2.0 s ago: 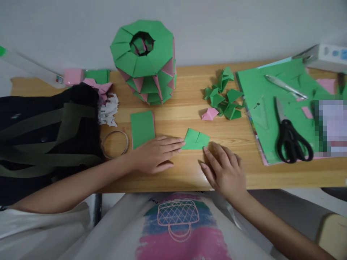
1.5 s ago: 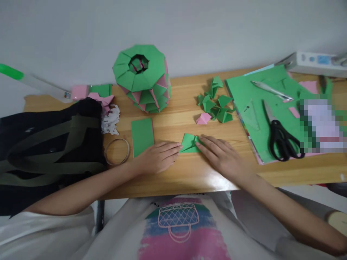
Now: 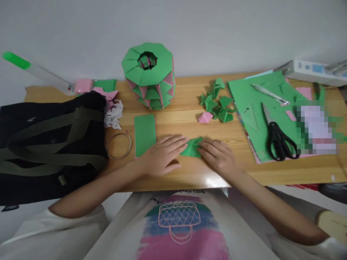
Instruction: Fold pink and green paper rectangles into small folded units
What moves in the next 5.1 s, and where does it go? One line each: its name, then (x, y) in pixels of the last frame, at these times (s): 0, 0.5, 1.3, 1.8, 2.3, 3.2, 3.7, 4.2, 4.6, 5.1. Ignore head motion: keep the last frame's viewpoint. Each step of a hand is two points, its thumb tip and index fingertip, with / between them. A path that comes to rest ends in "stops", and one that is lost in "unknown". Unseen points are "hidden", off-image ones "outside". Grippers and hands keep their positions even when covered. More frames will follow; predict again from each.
left hand: (181, 164)/(188, 147) (177, 177)/(188, 152) (175, 176)/(189, 152) (176, 177)/(189, 152) (178, 176)/(188, 152) (179, 176)/(188, 152) (174, 166)/(184, 155) (173, 169)/(179, 158) (174, 171)/(184, 155) (176, 173)/(183, 154)
right hand: (202, 152)/(196, 152) (201, 153)/(198, 152) (199, 144)/(198, 148) (198, 143)/(198, 148) (199, 141)/(200, 147) (189, 167)/(192, 151) (189, 166)/(192, 151) (188, 166)/(189, 152) (188, 166)/(188, 152) (186, 170)/(186, 153)

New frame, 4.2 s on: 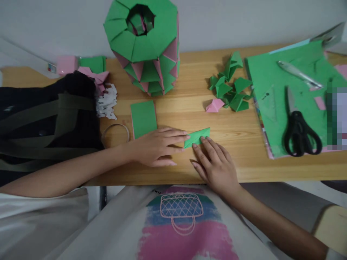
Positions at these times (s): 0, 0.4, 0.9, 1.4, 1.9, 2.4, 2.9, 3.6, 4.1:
green paper piece being folded: (197, 137) (197, 137) (198, 137) (198, 138) (192, 139) (197, 138) (196, 138) (206, 132) (205, 135)
left hand: (176, 164)/(183, 152) (177, 166)/(188, 149) (179, 168)/(187, 148) (179, 165)/(185, 148) (179, 164)/(187, 149) (177, 163)/(186, 148) (186, 150)/(187, 148) (204, 137)/(210, 126) (196, 131)/(207, 121)
right hand: (192, 160)/(193, 145) (192, 161)/(193, 145) (190, 164)/(191, 147) (206, 157)/(210, 140) (198, 144)/(196, 135) (202, 154)/(201, 143) (202, 141)/(203, 136) (211, 147)/(211, 147) (213, 140)/(212, 138)

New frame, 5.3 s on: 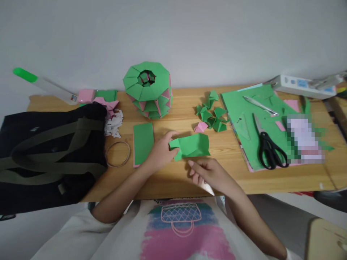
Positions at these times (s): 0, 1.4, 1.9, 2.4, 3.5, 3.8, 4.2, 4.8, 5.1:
green paper piece being folded: (190, 146) (189, 152) (194, 155) (202, 151) (198, 149) (198, 156) (196, 159) (199, 169) (199, 169)
left hand: (177, 149)/(180, 135) (172, 155)/(183, 149) (173, 161)/(187, 150) (181, 153)/(192, 148) (189, 149)/(188, 146) (187, 146)/(186, 145) (188, 149)/(188, 151) (191, 155)/(193, 157) (191, 156)/(194, 156)
right hand: (188, 160)/(191, 174) (189, 157)/(186, 154) (192, 163)/(187, 158) (196, 161)/(189, 155) (194, 153)/(194, 161) (213, 145)/(212, 139) (198, 154)/(197, 150) (195, 156)/(196, 161) (197, 161)/(193, 160)

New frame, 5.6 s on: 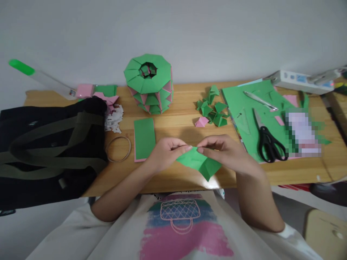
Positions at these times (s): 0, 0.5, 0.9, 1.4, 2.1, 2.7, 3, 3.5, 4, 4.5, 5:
green paper piece being folded: (199, 162) (198, 164) (197, 159) (184, 157) (182, 123) (196, 142) (204, 160) (204, 168) (200, 165) (194, 148) (198, 141)
left hand: (192, 148)/(190, 154) (194, 149)/(188, 154) (187, 145)/(183, 149) (189, 143)/(184, 145) (189, 138)/(188, 137) (178, 143)/(195, 132) (188, 152)/(206, 136) (199, 161)/(217, 139) (197, 159)/(208, 138) (193, 160)/(201, 121) (185, 158)/(204, 126)
right hand: (196, 150)/(196, 152) (194, 152)/(196, 157) (196, 147)/(195, 151) (196, 163)/(193, 161) (188, 132)/(192, 139) (210, 142)/(203, 139) (216, 161)/(207, 155) (214, 170)/(203, 160) (211, 165)/(201, 155) (203, 155)/(194, 146) (201, 156)/(192, 148)

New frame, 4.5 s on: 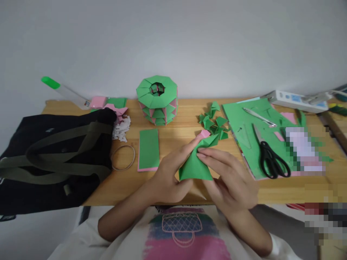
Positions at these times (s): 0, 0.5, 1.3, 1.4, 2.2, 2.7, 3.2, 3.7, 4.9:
green paper piece being folded: (197, 160) (201, 154) (195, 154) (196, 154) (200, 158) (199, 164) (198, 167) (199, 167) (201, 158)
left hand: (196, 173)/(204, 137) (190, 170)/(206, 141) (191, 148)/(193, 144) (190, 147)/(194, 144) (194, 146)/(195, 146) (201, 157)/(201, 155) (200, 155)/(198, 163) (199, 159)/(202, 163) (193, 161)/(198, 151)
right hand: (206, 167)/(198, 159) (204, 168)/(196, 160) (203, 168)/(196, 151) (210, 167)/(210, 149) (216, 164)/(213, 160) (215, 166)/(212, 161) (215, 167)/(212, 162) (217, 169)/(213, 167) (209, 158)/(210, 158)

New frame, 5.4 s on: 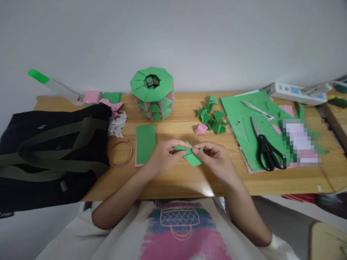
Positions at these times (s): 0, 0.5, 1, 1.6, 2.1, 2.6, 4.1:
green paper piece being folded: (190, 155) (186, 151) (182, 150) (185, 153) stops
small pink folded paper unit: (201, 129) (201, 129) (201, 129) (201, 129) (200, 129) (185, 133) (211, 124)
left hand: (187, 152)/(191, 148) (180, 147)/(184, 143) (179, 175)/(182, 154) (178, 182)/(181, 155) (186, 161)/(181, 158) (183, 129)/(185, 131) (173, 138)/(170, 131)
right hand: (193, 150)/(192, 150) (192, 152)/(187, 147) (183, 173)/(182, 154) (193, 181)/(190, 158) (202, 130)/(195, 127) (184, 139)/(182, 127) (206, 125)/(205, 117)

